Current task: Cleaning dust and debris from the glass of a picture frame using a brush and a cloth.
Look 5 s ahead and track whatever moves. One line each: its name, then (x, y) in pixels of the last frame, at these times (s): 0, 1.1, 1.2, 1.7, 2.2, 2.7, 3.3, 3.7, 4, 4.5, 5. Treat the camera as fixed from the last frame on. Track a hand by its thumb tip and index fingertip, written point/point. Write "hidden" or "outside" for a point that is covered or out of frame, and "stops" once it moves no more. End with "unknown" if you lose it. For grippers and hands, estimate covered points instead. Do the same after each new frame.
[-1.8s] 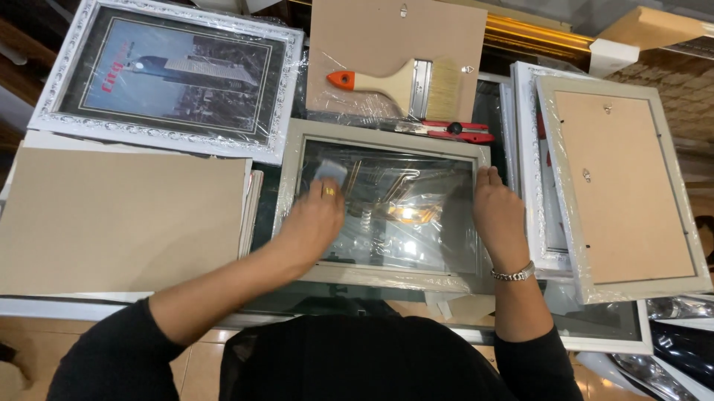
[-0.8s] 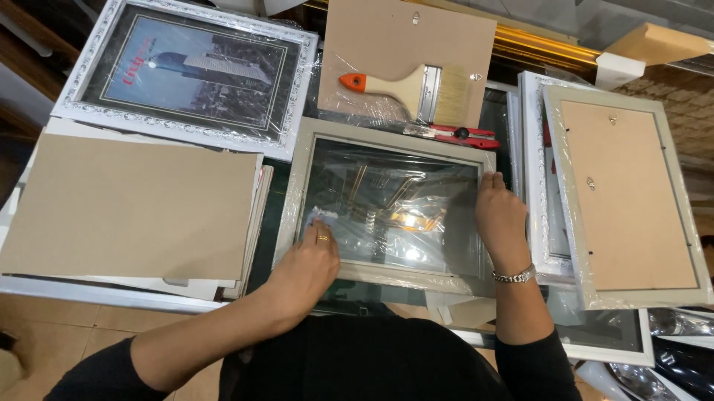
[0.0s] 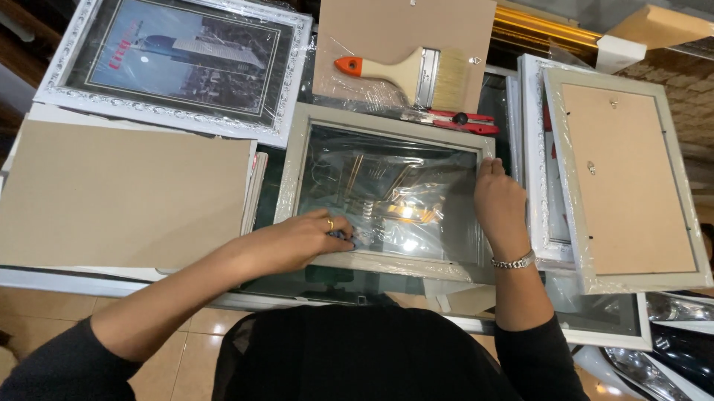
small blue-grey cloth: (347, 235) (353, 178) (382, 184) (437, 188) (414, 150) (448, 150) (365, 131) (482, 154) (396, 149) (429, 178) (407, 197)
left hand: (325, 248)/(347, 248) (326, 187)/(346, 189) (357, 191)/(374, 193) (419, 192)/(428, 197) (399, 168)/(407, 166) (436, 163)/(445, 161) (369, 156)/(371, 149) (470, 170)/(474, 169) (382, 166)/(391, 161) (415, 196)/(422, 193) (394, 208)/(405, 207)

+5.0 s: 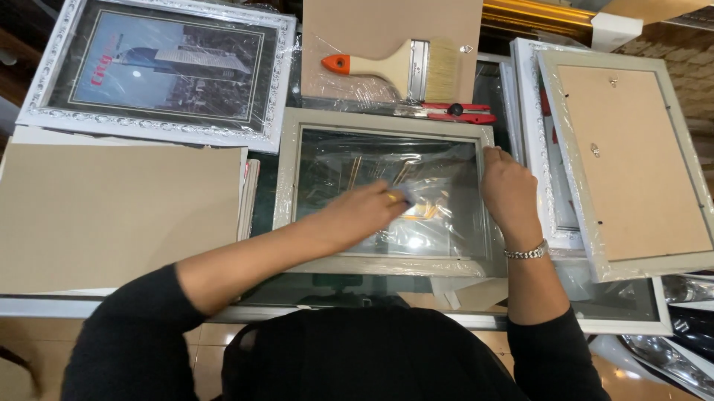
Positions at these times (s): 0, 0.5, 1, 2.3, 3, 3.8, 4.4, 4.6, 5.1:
small blue-grey cloth: (402, 197) (364, 194) (465, 218) (426, 238) (431, 237) (336, 237) (345, 134) (360, 187) (397, 137)
left hand: (389, 209)/(401, 207) (354, 217)/(363, 215) (449, 215)/(454, 223) (407, 245)/(418, 250) (408, 241)/(422, 252) (311, 250)/(325, 256) (334, 143)/(341, 136) (347, 205)/(354, 201) (387, 151)/(398, 143)

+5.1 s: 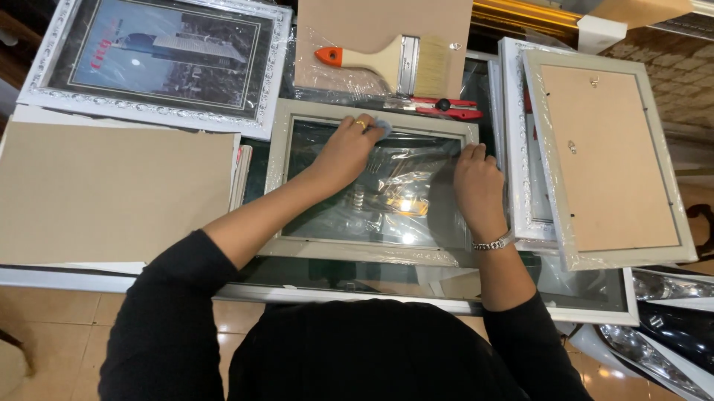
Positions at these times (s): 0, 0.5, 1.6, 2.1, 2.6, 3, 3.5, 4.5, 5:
small blue-grey cloth: (380, 128) (411, 184) (449, 182) (462, 135) (459, 239) (438, 145) (400, 190) (351, 124) (335, 199)
left hand: (370, 142)/(381, 134) (392, 193)/(408, 194) (427, 193)/(440, 188) (457, 143)/(461, 141) (432, 244)/(445, 246) (421, 154)/(433, 152) (379, 197)/(395, 196) (332, 136)/(346, 129) (315, 223)/(331, 210)
right hand: (471, 161)/(472, 146) (475, 162)/(474, 145) (474, 161)/(472, 148) (475, 162)/(472, 146) (477, 161)/(475, 126) (478, 163)/(470, 139) stops

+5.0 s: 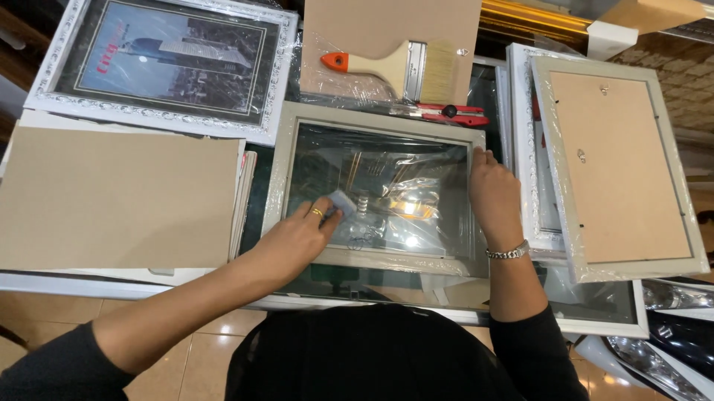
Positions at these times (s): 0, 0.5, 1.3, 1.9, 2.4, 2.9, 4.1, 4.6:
small blue-grey cloth: (340, 204) (312, 163) (323, 181) (374, 138) (385, 180) (456, 227) (359, 195) (485, 104)
left hand: (320, 228)/(336, 214) (313, 181)/(314, 169) (308, 204)/(327, 188) (354, 148)/(374, 141) (355, 195)/(378, 189) (417, 238)/(446, 236) (330, 203)/(349, 207) (466, 116)/(473, 108)
right hand: (482, 170)/(478, 151) (484, 169)/(479, 150) (483, 173)/(479, 153) (483, 171)/(481, 152) (484, 168)/(482, 150) (490, 171)/(487, 152) (491, 171)/(483, 153) (496, 167)/(495, 143)

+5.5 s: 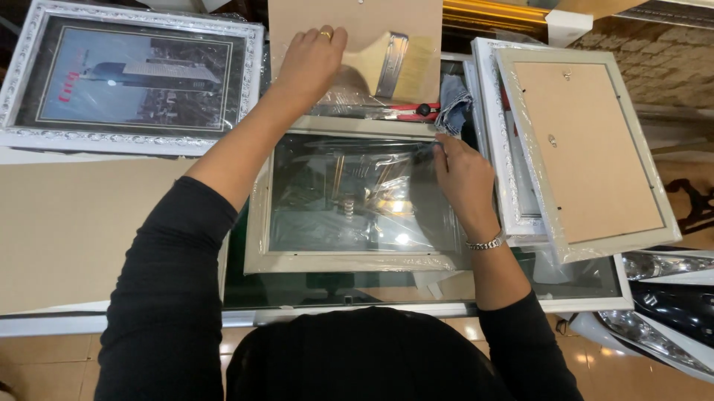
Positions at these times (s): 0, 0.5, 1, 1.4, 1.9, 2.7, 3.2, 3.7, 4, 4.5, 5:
wide paintbrush with orange-tipped handle: (368, 62) (408, 136) (447, 174) (414, 178) (358, 175) (325, 88) (329, 85) (334, 73) (304, 150) (386, 91) (375, 99)
left hand: (332, 56)/(334, 40) (402, 113)/(411, 107) (281, 156)/(278, 134) (269, 146)/(274, 133) (261, 139)/(268, 128) (247, 139)/(261, 120) (242, 131)/(252, 113) (241, 132)/(251, 118) (242, 133)/(256, 122) (275, 177)/(260, 169) (265, 163)/(267, 159)
right hand: (440, 148)/(442, 138) (412, 154)/(412, 127) (443, 186)/(444, 163) (413, 188)/(412, 164) (357, 187)/(355, 168) (320, 96)/(322, 74) (321, 94)/(328, 70) (326, 79)/(333, 58) (301, 151)/(301, 137) (373, 90)/(388, 77) (364, 99)/(379, 82)

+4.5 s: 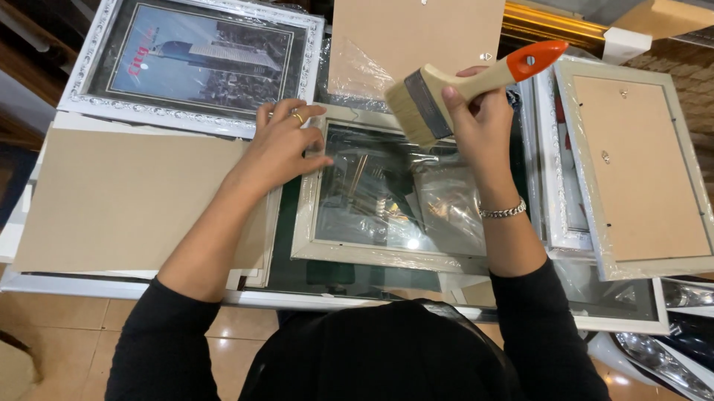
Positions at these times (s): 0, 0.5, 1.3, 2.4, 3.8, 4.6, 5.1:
wide paintbrush with orange-tipped handle: (457, 91) (446, 99) (375, 115) (345, 134) (508, 208) (386, 192) (477, 182)
left hand: (331, 165)/(316, 156) (322, 151)/(322, 147) (305, 144)/(306, 119) (278, 94)/(286, 83) (289, 97)/(296, 94) (287, 96)/(295, 93) (292, 100)/(300, 96)
right hand: (447, 90)/(463, 78) (437, 97)/(453, 82) (370, 115)/(384, 94) (341, 139)/(346, 127) (503, 211)/(511, 197) (386, 195)/(390, 173) (479, 167)/(502, 143)

